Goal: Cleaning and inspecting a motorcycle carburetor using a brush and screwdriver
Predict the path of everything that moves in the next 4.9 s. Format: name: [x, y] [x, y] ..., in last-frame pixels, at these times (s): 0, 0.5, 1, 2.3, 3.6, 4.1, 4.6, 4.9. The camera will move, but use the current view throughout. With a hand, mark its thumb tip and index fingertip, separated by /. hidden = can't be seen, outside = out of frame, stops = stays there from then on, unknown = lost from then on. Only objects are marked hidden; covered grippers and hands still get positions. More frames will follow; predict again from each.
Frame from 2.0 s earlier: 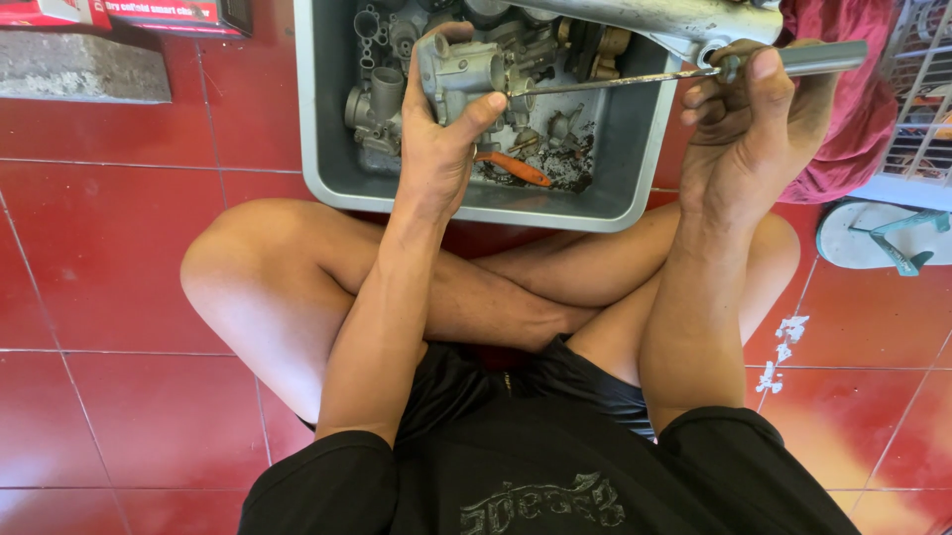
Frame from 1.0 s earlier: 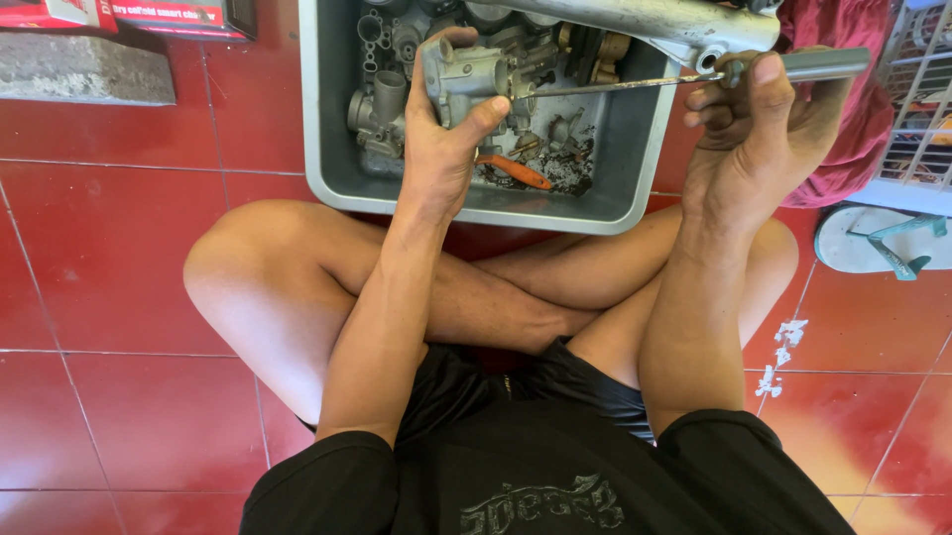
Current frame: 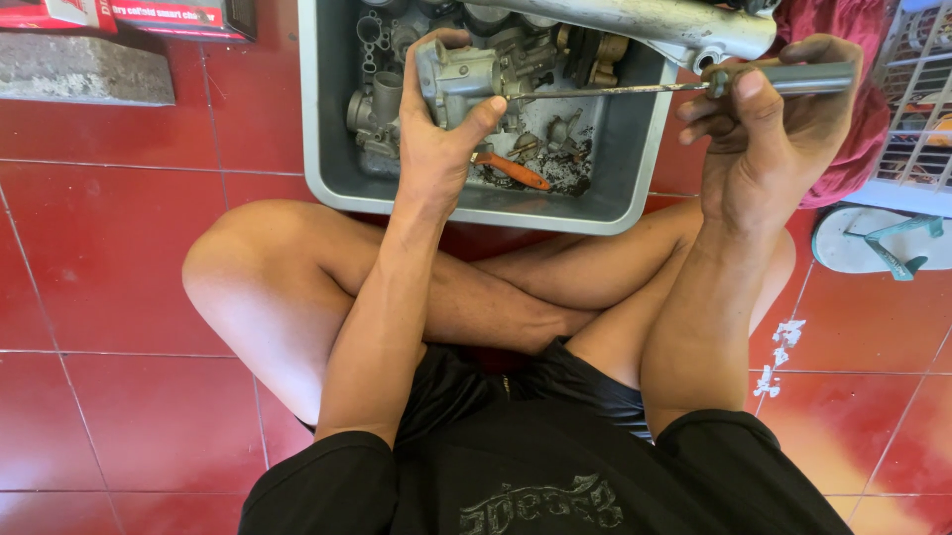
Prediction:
silver carburetor body: [464, 83] [463, 82] [464, 81] [494, 85] [499, 94] [509, 100] stops
long screwdriver with gray handle: [690, 86] [690, 90] [659, 131] [657, 148] [651, 168] stops
left hand: [501, 112]/[462, 41] [502, 112]/[462, 41] [499, 115]/[464, 41] [519, 120]/[492, 46] [526, 133]/[501, 48] [534, 144]/[511, 43] stops
right hand: [756, 77]/[807, 53] [747, 83]/[790, 70] [699, 120]/[698, 144] [581, 137]/[588, 115] [573, 140]/[572, 125] [585, 139]/[576, 119] [578, 149]/[572, 129] [570, 142]/[571, 130]

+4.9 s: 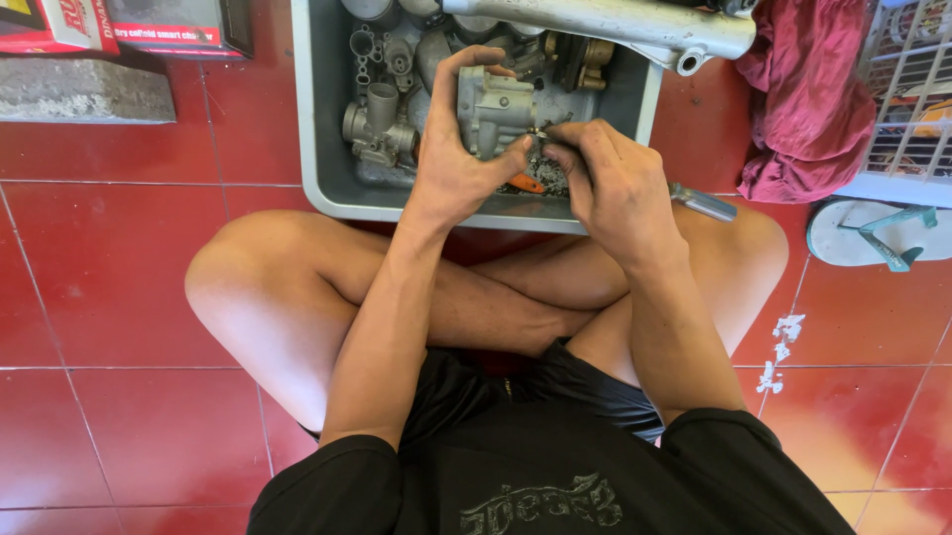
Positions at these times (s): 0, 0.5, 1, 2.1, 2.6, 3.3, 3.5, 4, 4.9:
long screwdriver with gray handle: [640, 175] [641, 179] [639, 174] [659, 163] [668, 164] [660, 161] [648, 175] [653, 172] [634, 179]
right hand: [557, 148]/[556, 136] [552, 150]/[556, 133] [558, 139]/[554, 124] [546, 142]/[543, 127] [548, 141]/[548, 133] [561, 144]/[556, 133] [560, 146]/[554, 128] [558, 143]/[549, 128] [550, 146]/[555, 109]

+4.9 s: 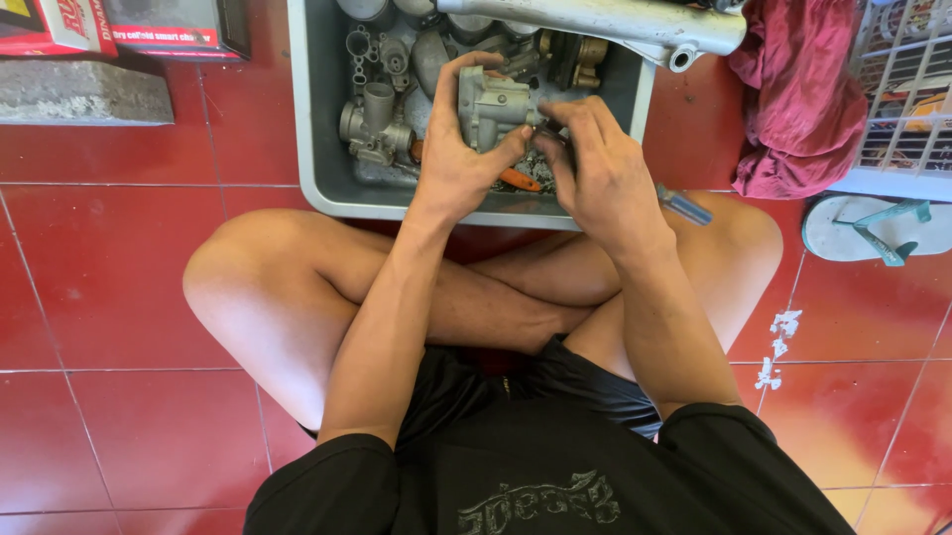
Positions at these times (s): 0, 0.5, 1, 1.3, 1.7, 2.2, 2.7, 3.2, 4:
silver carburetor body: [495, 106] [494, 105] [487, 106] [465, 102] [470, 108] [484, 114] [483, 115] [481, 113] [452, 104]
long screwdriver with gray handle: [628, 174] [608, 149] [608, 149] [592, 136] [595, 147] [596, 148] [599, 148] [603, 147] [582, 146]
left hand: [524, 141]/[495, 61] [522, 137]/[501, 66] [510, 131]/[495, 67] [483, 118]/[471, 59] [481, 117]/[480, 65] [501, 126]/[488, 76] [499, 129]/[489, 77] [497, 120]/[486, 77] [456, 103]/[456, 69]
right hand: [544, 142]/[548, 106] [537, 143]/[539, 131] [530, 139]/[533, 125] [556, 129]/[559, 122] [539, 136]/[544, 125] [524, 149]/[528, 133] [527, 146]/[532, 135] [524, 138]/[530, 139] [542, 120]/[544, 102]

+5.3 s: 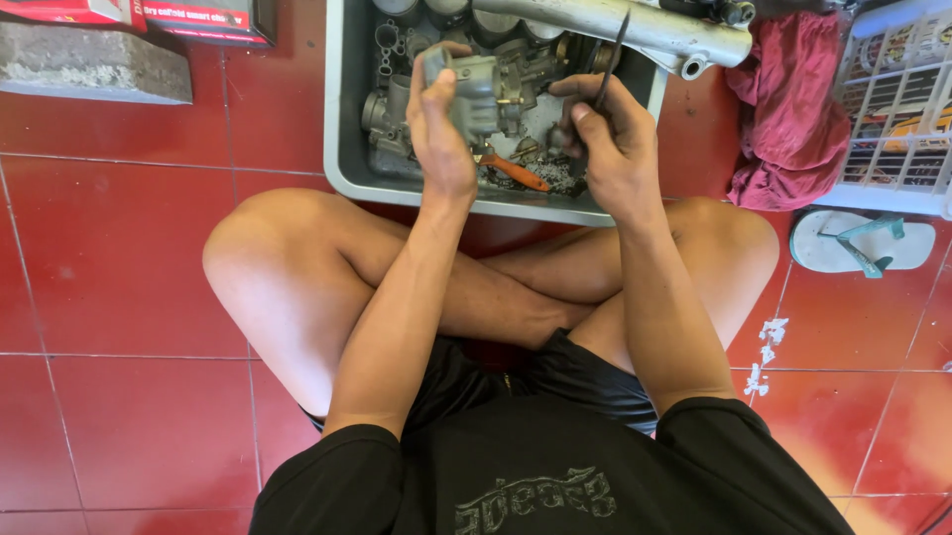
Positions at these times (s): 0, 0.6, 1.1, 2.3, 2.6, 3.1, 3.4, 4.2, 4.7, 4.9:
silver carburetor body: [467, 94] [496, 100] [506, 106] [478, 86] [485, 74] [478, 62] [465, 58] [457, 51] [467, 50] [468, 55]
long screwdriver with gray handle: [598, 104] [593, 130] [592, 147] [622, 82] [610, 91] [587, 107] [597, 113] [591, 121] [589, 123] [584, 125]
left hand: [449, 81]/[473, 53] [491, 97]/[501, 62] [512, 107]/[509, 67] [451, 72]/[481, 49] [447, 65]/[491, 46] [467, 77]/[464, 36] [483, 80]/[448, 28] [496, 85]/[427, 11] [501, 92]/[445, 8] [501, 95]/[451, 15]
right hand: [580, 113]/[559, 92] [536, 128]/[546, 117] [545, 134]/[552, 123] [611, 93]/[606, 49] [606, 118]/[610, 52] [606, 123]/[600, 72] [604, 129]/[592, 86] [599, 138]/[581, 106] [600, 148]/[581, 119] [597, 138]/[571, 112]

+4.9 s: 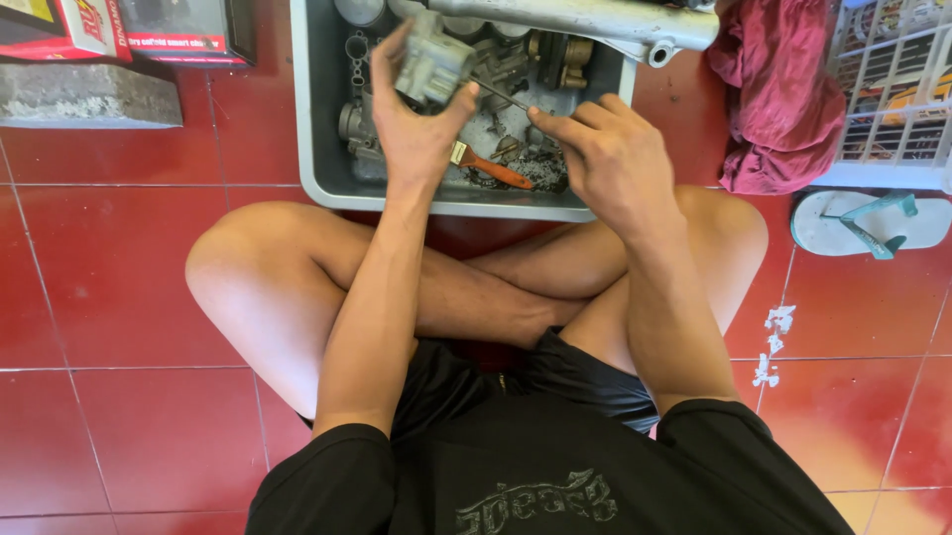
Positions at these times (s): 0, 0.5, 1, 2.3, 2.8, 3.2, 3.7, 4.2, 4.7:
silver carburetor body: [434, 62] [428, 76] [425, 79] [481, 90] [477, 92] [472, 98] [470, 104] [463, 109] [474, 116]
long screwdriver with gray handle: [550, 122] [574, 92] [515, 138] hidden hidden hidden hidden hidden hidden
left hand: [471, 99]/[413, 26] [416, 72]/[401, 38] [414, 79]/[395, 40] [485, 105]/[453, 59] [478, 103]/[444, 72] [481, 103]/[451, 66] [470, 96]/[453, 66] [464, 98]/[452, 69] [479, 107]/[467, 76]
right hand: [564, 135]/[536, 111] [577, 108]/[570, 77] [508, 152]/[500, 129] [514, 115]/[519, 112] [513, 127]/[517, 112] [505, 134]/[509, 125] [509, 110]/[519, 147] [503, 131]/[506, 118] [513, 128]/[515, 140]

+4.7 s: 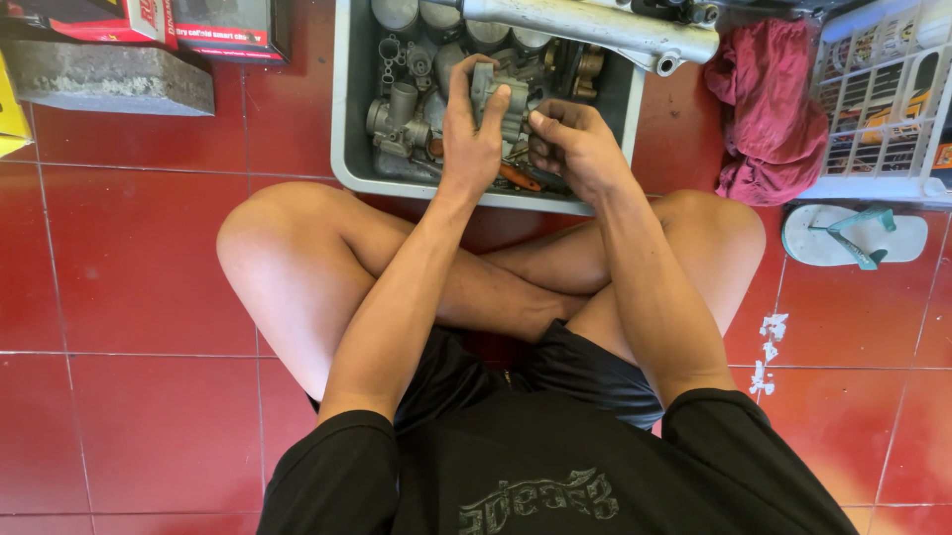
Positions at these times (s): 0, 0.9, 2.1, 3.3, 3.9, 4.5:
silver carburetor body: [500, 103] [426, 69] [471, 59] [490, 74] [486, 80] [491, 82]
long screwdriver with gray handle: hidden hidden [606, 101] [674, 66] [668, 73] [662, 98]
left hand: [505, 94]/[496, 65] [395, 52]/[403, 46] [461, 71]/[433, 20] [512, 95]/[471, 25] [508, 97]/[468, 32] [511, 98]/[472, 35]
right hand: [534, 116]/[535, 128] [504, 164]/[514, 140] [624, 86]/[601, 58] [624, 72]/[639, 61] [606, 74]/[633, 75] [562, 106]/[581, 89]

